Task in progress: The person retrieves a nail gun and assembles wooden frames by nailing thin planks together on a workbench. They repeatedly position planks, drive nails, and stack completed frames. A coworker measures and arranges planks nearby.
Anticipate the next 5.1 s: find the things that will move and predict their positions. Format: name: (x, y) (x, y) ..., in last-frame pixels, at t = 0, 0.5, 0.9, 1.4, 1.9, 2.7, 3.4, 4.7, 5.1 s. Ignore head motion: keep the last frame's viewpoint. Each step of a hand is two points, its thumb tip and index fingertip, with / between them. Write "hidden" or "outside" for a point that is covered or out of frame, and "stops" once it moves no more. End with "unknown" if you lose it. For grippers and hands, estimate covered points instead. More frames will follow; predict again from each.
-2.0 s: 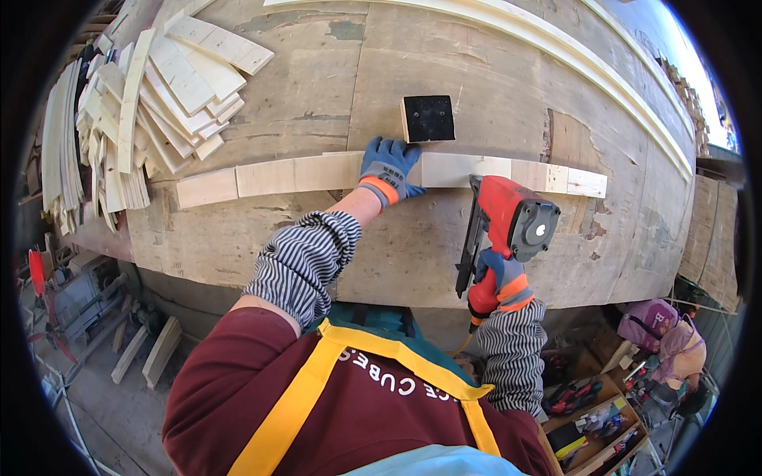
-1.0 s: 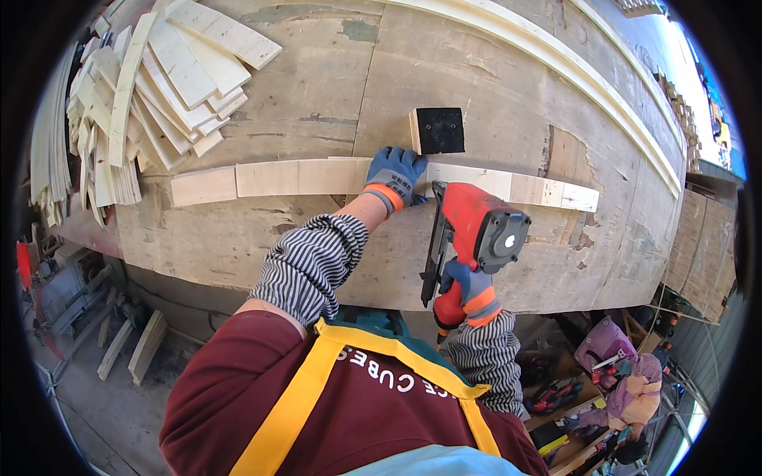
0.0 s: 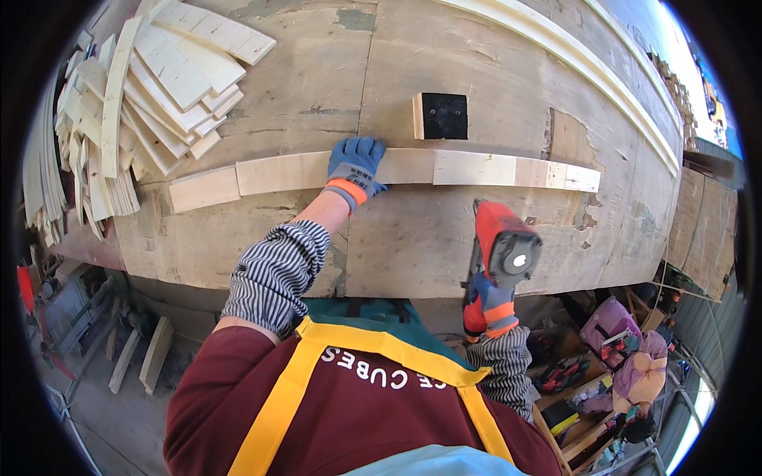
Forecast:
red pneumatic nail gun: (500, 252) (459, 245) (448, 248) stops
long layered wooden plank assembly: (407, 165) (413, 168) (413, 167) (416, 165) (425, 166) (433, 164) (407, 165) stops
left hand: (385, 185)/(380, 145) (378, 186)/(372, 144) (378, 187)/(371, 144) (375, 182)/(368, 140) (352, 192)/(344, 141) (344, 183)/(330, 138) (367, 188)/(364, 143) (381, 183)/(376, 148) (382, 180)/(375, 147)
right hand: (471, 276)/(475, 269) (452, 267)/(475, 242) (449, 189)/(447, 147) (445, 185)/(443, 145) (449, 191)/(447, 145) (447, 179)/(442, 153) (451, 196)/(465, 157) (430, 189)/(428, 149) (430, 187)/(428, 146)

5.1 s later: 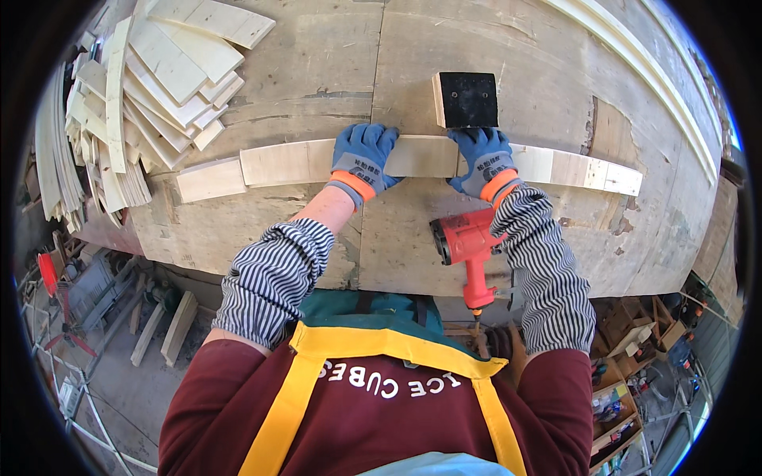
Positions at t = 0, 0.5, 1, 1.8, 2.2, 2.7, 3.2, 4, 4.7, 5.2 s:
red pneumatic nail gun: (470, 246) (470, 246) (470, 246) (510, 250) (486, 225) (456, 231) (447, 230) stops
long layered wooden plank assembly: (429, 156) (428, 157) (432, 158) (427, 157) (425, 156) (428, 153) (403, 155) (403, 158) (423, 154) (425, 155)
left hand: (402, 169)/(394, 132) (400, 170)/(394, 133) (401, 170)/(394, 132) (404, 173)/(400, 131) (402, 174)/(400, 132) (405, 172)/(400, 132) (313, 178)/(302, 125) (285, 180)/(283, 134) (361, 173)/(359, 134) (358, 172)/(358, 132)
right hand: (455, 178)/(454, 133) (451, 181)/(451, 134) (462, 182)/(482, 144) (478, 274)/(478, 278) (461, 249)/(457, 263) (433, 259)/(430, 256) (432, 255)/(429, 265) (428, 258)/(424, 271) (429, 263)/(425, 274) (423, 261)/(421, 265)

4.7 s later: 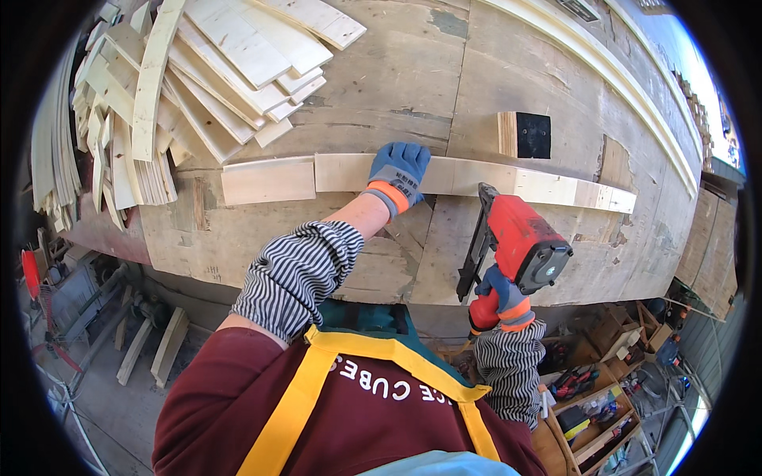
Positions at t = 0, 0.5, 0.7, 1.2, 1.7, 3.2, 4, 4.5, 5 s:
red pneumatic nail gun: (512, 248) (510, 247) (494, 241) (445, 233) (463, 235) (472, 250) (464, 254) (466, 267) (449, 244)
left hand: (420, 190)/(423, 153) (417, 190)/(422, 152) (416, 191)/(421, 152) (414, 182)/(423, 153) (418, 196)/(423, 155) (386, 192)/(393, 149) (382, 201)/(389, 157) (385, 194)/(391, 155) (387, 187)/(392, 149)
right hand: (489, 272)/(485, 282) (485, 271)/(482, 274) (473, 268)/(468, 264) (421, 270)/(426, 247) (435, 265)/(433, 257) (444, 280)/(443, 291) (441, 286)/(439, 275) (433, 305)/(428, 299) (424, 273)/(424, 274)

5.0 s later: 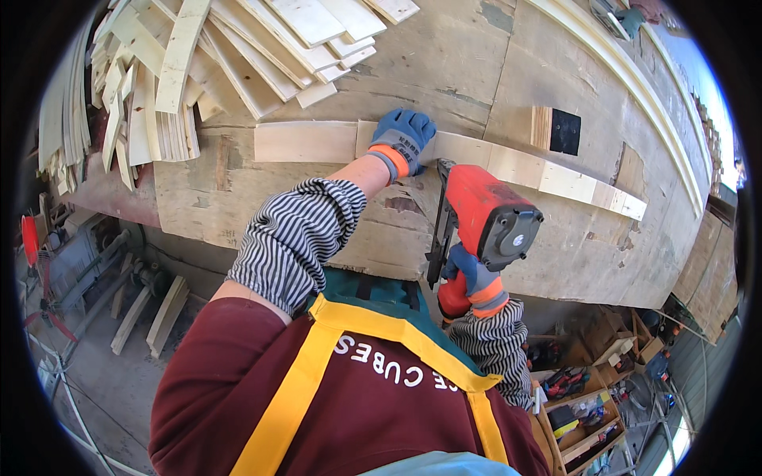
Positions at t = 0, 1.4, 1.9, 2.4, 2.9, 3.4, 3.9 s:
red pneumatic nail gun: (479, 224) (424, 189) (426, 202) (439, 215) (419, 222) (393, 208) (387, 213)
left hand: (420, 164)/(427, 128) (375, 165)/(380, 120) (371, 166)/(372, 112) (331, 157)/(332, 114) (335, 158)/(336, 116) (339, 159)/(341, 119) (337, 155)/(341, 123)
right hand: (455, 250)/(453, 251) (408, 226)/(405, 224) (414, 238)/(411, 245) (420, 244)/(420, 251) (402, 254)/(400, 261) (379, 244)/(379, 245) (372, 249)/(370, 250)

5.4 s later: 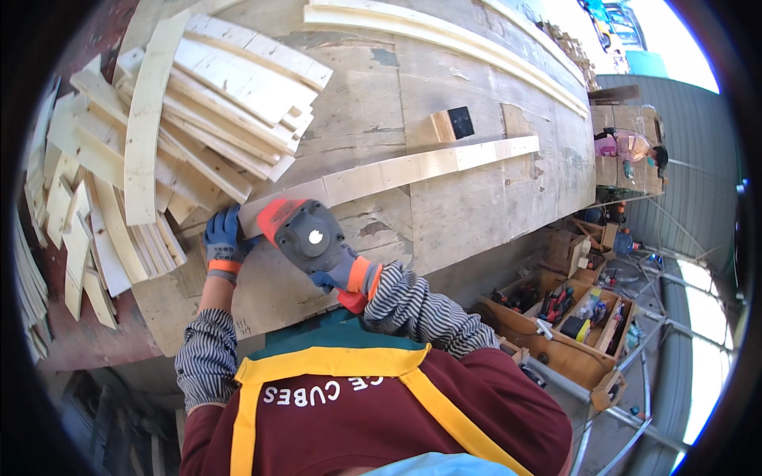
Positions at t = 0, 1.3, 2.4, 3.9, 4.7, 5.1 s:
red pneumatic nail gun: (307, 240) (521, 244) (543, 190) stops
long layered wooden plank assembly: (429, 165) (421, 153) (418, 163) (411, 190) (377, 193) (377, 181)
left hand: (255, 236)/(236, 205) (360, 261)/(342, 232) (397, 185)/(386, 154) (378, 221)/(378, 198) (374, 223)/(365, 199) (405, 270)/(391, 251)
right hand: (303, 268)/(299, 264) (513, 258)/(512, 248) (458, 166)/(455, 138) (474, 184)/(475, 168) (457, 191)/(456, 169) (486, 198)/(496, 175)

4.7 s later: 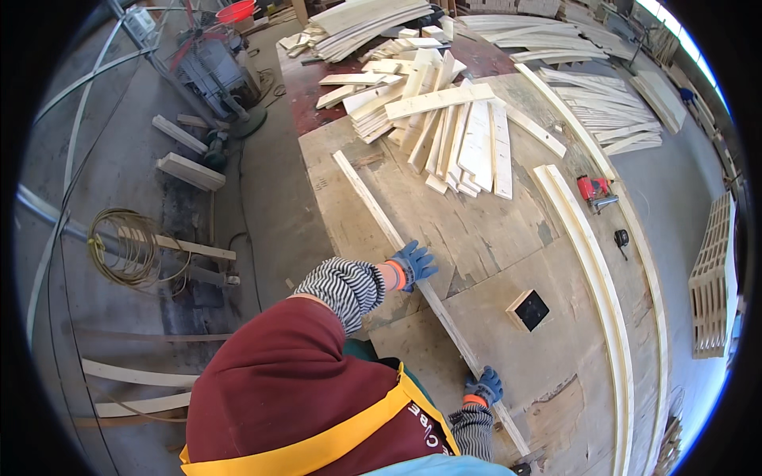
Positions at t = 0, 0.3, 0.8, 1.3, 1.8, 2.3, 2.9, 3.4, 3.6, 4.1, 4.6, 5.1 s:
long layered wooden plank assembly: (438, 307) (449, 304) (449, 304) (449, 304) (435, 310) (433, 340) (433, 334) (433, 334) (425, 317) (407, 302) (340, 167) (305, 119)
left hand: (412, 286)/(430, 269) (374, 321)/(391, 296) (326, 288)/(332, 266) (333, 214)/(350, 190) (358, 193)/(372, 185) (374, 236)/(389, 227) (336, 226)/(353, 209) (286, 130)/(286, 117) (291, 125)/(292, 115) (241, 160)/(243, 156) (246, 119)/(248, 116) (281, 73)/(287, 72)
right hand: (468, 379)/(489, 367) (473, 405)/(503, 403) (410, 418)/(437, 424) (432, 342)/(465, 340) (438, 324)/(439, 322) (420, 357)/(441, 365) (322, 365)/(343, 379) (343, 277)/(374, 278) (353, 250)/(383, 241) (353, 230)/(368, 226) (298, 117)/(311, 107) (281, 88)/(290, 79)

